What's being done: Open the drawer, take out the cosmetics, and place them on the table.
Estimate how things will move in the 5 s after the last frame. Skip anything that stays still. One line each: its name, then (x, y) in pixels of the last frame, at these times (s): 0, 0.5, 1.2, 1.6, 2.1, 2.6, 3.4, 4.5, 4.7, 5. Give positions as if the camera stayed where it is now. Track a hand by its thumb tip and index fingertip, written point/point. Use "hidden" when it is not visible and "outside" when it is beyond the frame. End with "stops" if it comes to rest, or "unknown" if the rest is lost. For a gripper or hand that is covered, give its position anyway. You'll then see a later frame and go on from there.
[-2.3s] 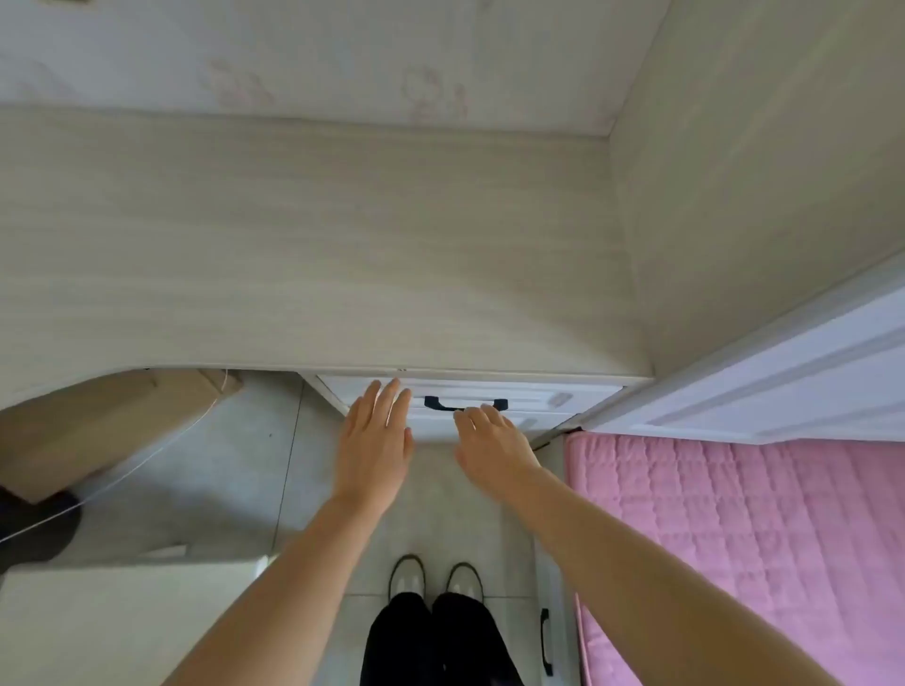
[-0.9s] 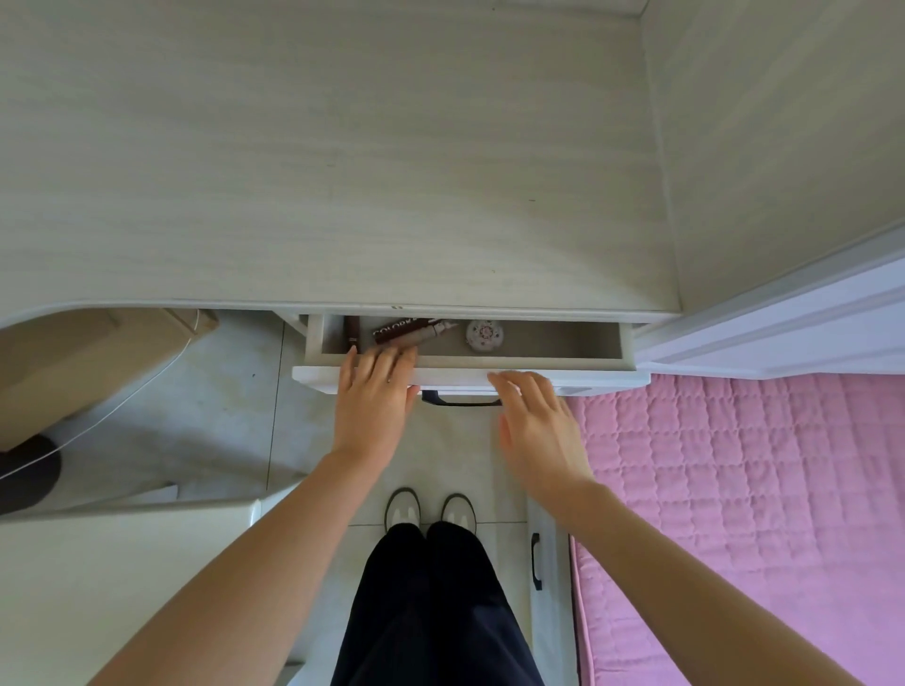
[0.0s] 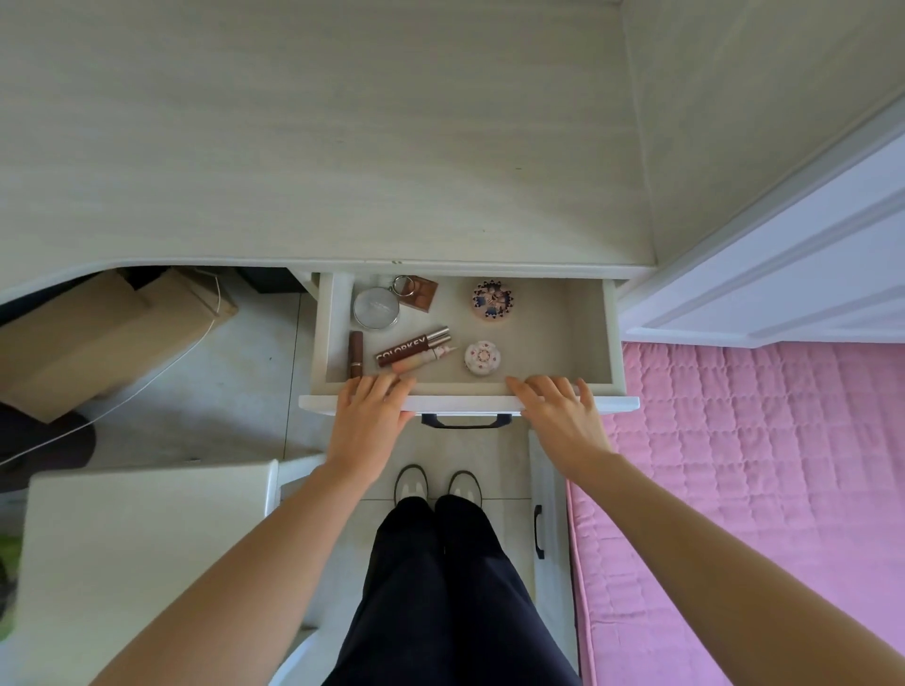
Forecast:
white drawer with black handle: (468, 344) (468, 371) (473, 386) stops
round silver compact with ring: (375, 307) (375, 307) (375, 307) (375, 307) (389, 362) (411, 371) (342, 295) (342, 125) (345, 130) (339, 138)
round pink and blue ornate compact: (492, 298) (492, 298) (492, 298) (491, 350) (489, 360) (486, 375) (432, 276) (397, 130) (398, 138) (400, 138)
left hand: (406, 418)/(406, 384) (402, 498)/(401, 461) (392, 416)/(393, 398) (378, 367)/(379, 334) (382, 379)/(375, 349) (422, 383)/(398, 361) (333, 277)/(353, 295) (342, 101)/(338, 90) (346, 110)/(336, 101) (343, 132)/(320, 114)
right hand: (537, 414)/(514, 375) (550, 493)/(520, 446) (506, 415)/(505, 390) (487, 362)/(509, 347) (481, 379)/(509, 351) (497, 391)/(495, 361) (456, 281)/(438, 250) (386, 133)/(398, 110) stops

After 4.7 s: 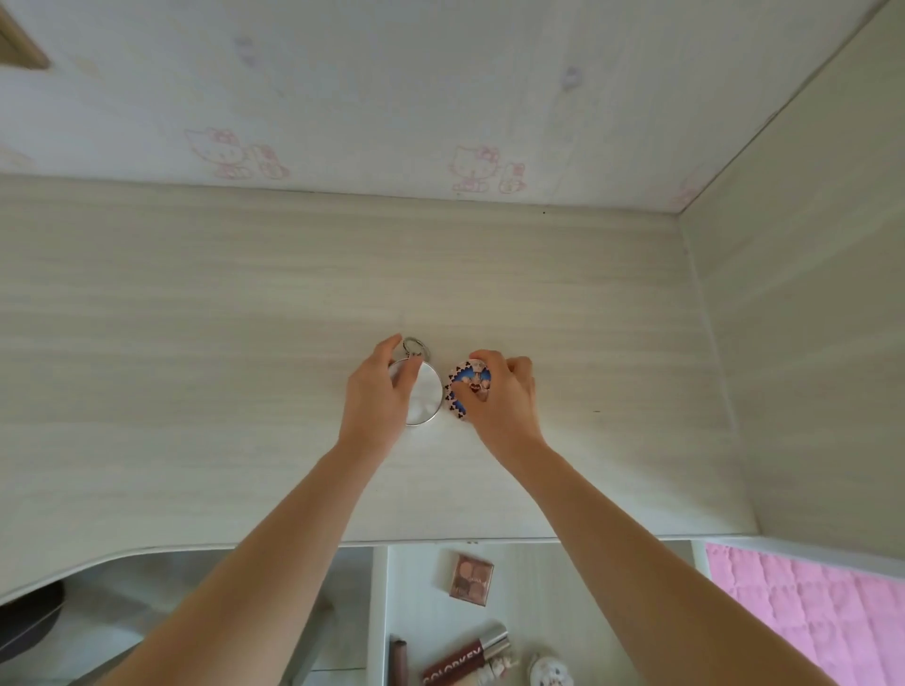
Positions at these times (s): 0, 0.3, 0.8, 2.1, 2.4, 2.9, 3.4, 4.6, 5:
round silver compact with ring: (417, 392) (409, 399) (411, 397) (387, 354) stops
round pink and blue ornate compact: (471, 389) (475, 393) (476, 399) (454, 348) stops
square brown eyeshadow palette: (472, 580) (472, 580) (472, 580) (472, 580) (472, 580) (472, 580) (472, 580) (467, 636) (442, 608)
small white patterned jar: (550, 672) (550, 672) (550, 672) (550, 672) (550, 672) (550, 672) (546, 672) (556, 673) (540, 627)
left hand: (414, 359)/(399, 338) (410, 380)/(382, 354) (425, 423)/(416, 373) (391, 476)/(385, 429) (410, 597)/(416, 557) outside/(449, 660) (438, 640)/(445, 590) (469, 643)/(470, 624) (435, 612)/(430, 583)
right hand: (457, 383)/(470, 353) (461, 389)/(475, 355) (471, 427)/(475, 374) (482, 500)/(490, 445) (503, 599)/(505, 542) outside/(547, 639) (543, 684)/(554, 644) outside/(559, 647) (506, 654)/(531, 595)

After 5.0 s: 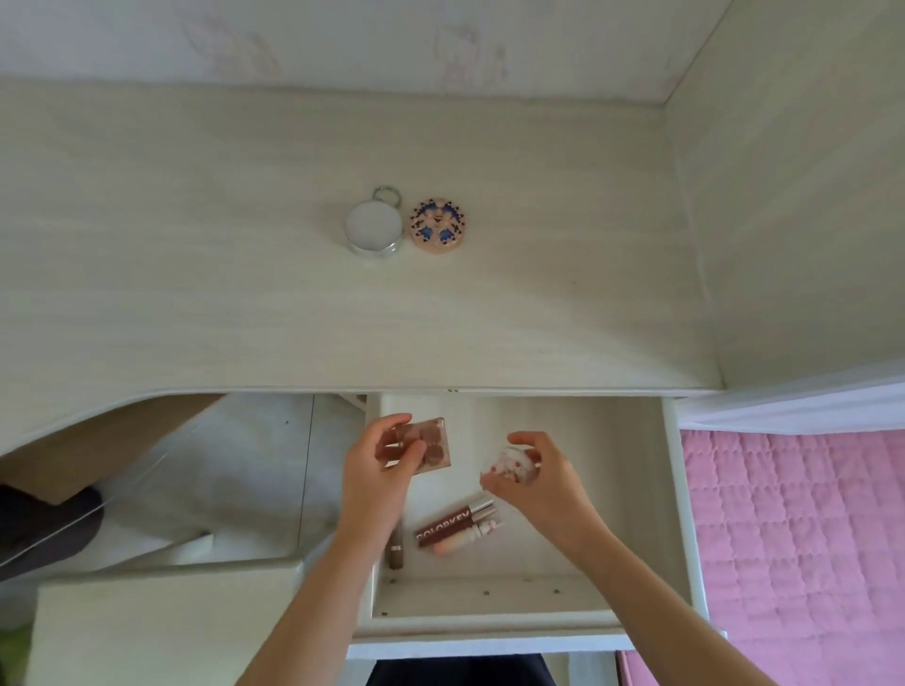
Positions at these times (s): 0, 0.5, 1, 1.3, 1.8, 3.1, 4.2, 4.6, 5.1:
square brown eyeshadow palette: (426, 444) (387, 337) (390, 337) (393, 337) (382, 305) (380, 291) stops
small white patterned jar: (515, 467) (456, 325) (446, 332) (446, 329) (441, 302) (438, 283) stops
short brown lipstick: (396, 546) (396, 546) (396, 546) (396, 546) (396, 546) (396, 546) (417, 507) (421, 499) (460, 480)
red Colorkey lip gloss with silver cap: (454, 522) (454, 522) (454, 522) (454, 522) (454, 522) (454, 522) (457, 511) (484, 494) (504, 554)
left hand: (419, 445)/(413, 417) (384, 335)/(376, 312) (386, 333)/(372, 310) (393, 352)/(383, 321) (403, 352)/(397, 311) (431, 542)/(426, 517) (420, 521)/(407, 501) (426, 520)/(414, 507) (458, 492)/(455, 486)
right hand: (481, 479)/(507, 438) (429, 333)/(463, 292) (429, 340)/(446, 306) (433, 335)/(445, 295) (451, 328)/(438, 279) (495, 531)/(478, 494) (474, 530)/(473, 507) (499, 504)/(497, 499) (511, 547)/(513, 541)

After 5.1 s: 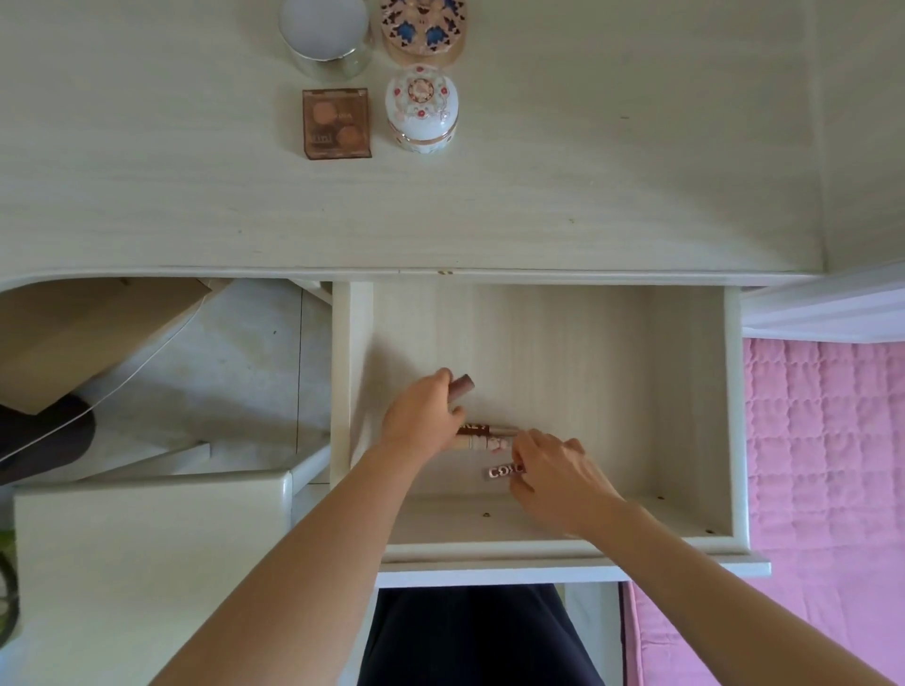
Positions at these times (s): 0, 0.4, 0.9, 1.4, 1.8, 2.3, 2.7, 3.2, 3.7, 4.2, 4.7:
short brown lipstick: (455, 389) (463, 413) (453, 391) (453, 382) (499, 364) (529, 120) (516, 52) (531, 35) (519, 42) (514, 36) (523, 44)
red Colorkey lip gloss with silver cap: (506, 471) (470, 455) (481, 454) (598, 448) (694, 431) (656, 160) (593, 67) (592, 37) (594, 42) (590, 66) (582, 77)
dark brown-red lip gloss with silver cap: (481, 429) (480, 420) (479, 391) (509, 421) (605, 407) (579, 100) (529, 3) (532, 17) (528, 82) stops
peach pink lip gloss tube: (481, 443) (472, 447) (461, 453) (572, 437) (660, 400) (629, 137) (569, 78) (564, 70) stops
left hand: (453, 403)/(449, 396) (467, 427)/(453, 423) (448, 405)/(446, 397) (471, 394)/(481, 390) (522, 378)/(530, 372) (546, 151)/(550, 154) (521, 86)/(512, 91) (530, 66)/(516, 73) (517, 69)/(511, 76) (509, 66)/(495, 52) (508, 66)/(497, 65)
right hand: (515, 464)/(517, 458) (498, 476)/(494, 458) (493, 467)/(497, 451) (567, 450)/(556, 434) (650, 415)/(627, 392) (629, 164)/(604, 172) (569, 80)/(559, 106) (558, 62)/(573, 82) (587, 55)/(580, 82) (593, 68)/(591, 75) (602, 78)/(595, 71)

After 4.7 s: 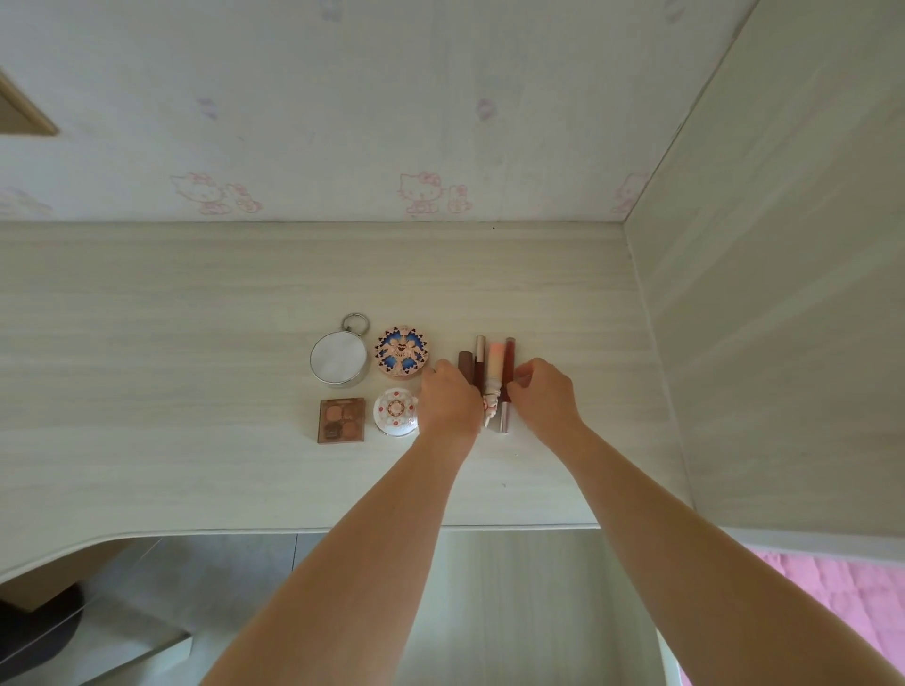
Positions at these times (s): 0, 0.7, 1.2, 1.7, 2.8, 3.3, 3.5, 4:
white drawer with black handle: (512, 611) (512, 611) (512, 611) (487, 610) (488, 571) (488, 550) stops
left hand: (455, 386)/(449, 379) (471, 631)/(475, 604) outside outside (456, 672)/(468, 624) (452, 601)/(465, 561) (442, 597)/(453, 574) (449, 640)/(443, 622)
right hand: (519, 383)/(517, 374) (563, 626)/(550, 595) outside outside (564, 673)/(523, 628) (555, 603)/(520, 558) (564, 610)/(536, 571) (590, 622)/(568, 629)

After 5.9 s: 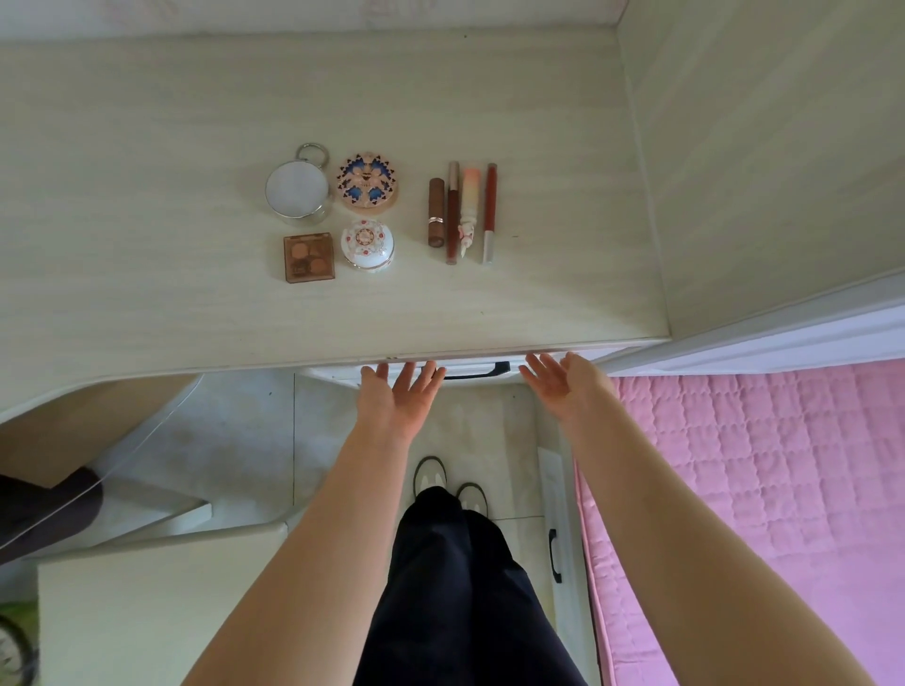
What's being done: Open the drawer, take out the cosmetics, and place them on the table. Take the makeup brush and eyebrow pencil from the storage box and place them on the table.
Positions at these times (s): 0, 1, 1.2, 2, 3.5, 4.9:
left hand: (374, 365)/(392, 359) (636, 573)/(649, 557) outside outside outside outside
right hand: (563, 367)/(551, 359) (650, 672)/(684, 647) outside outside outside outside

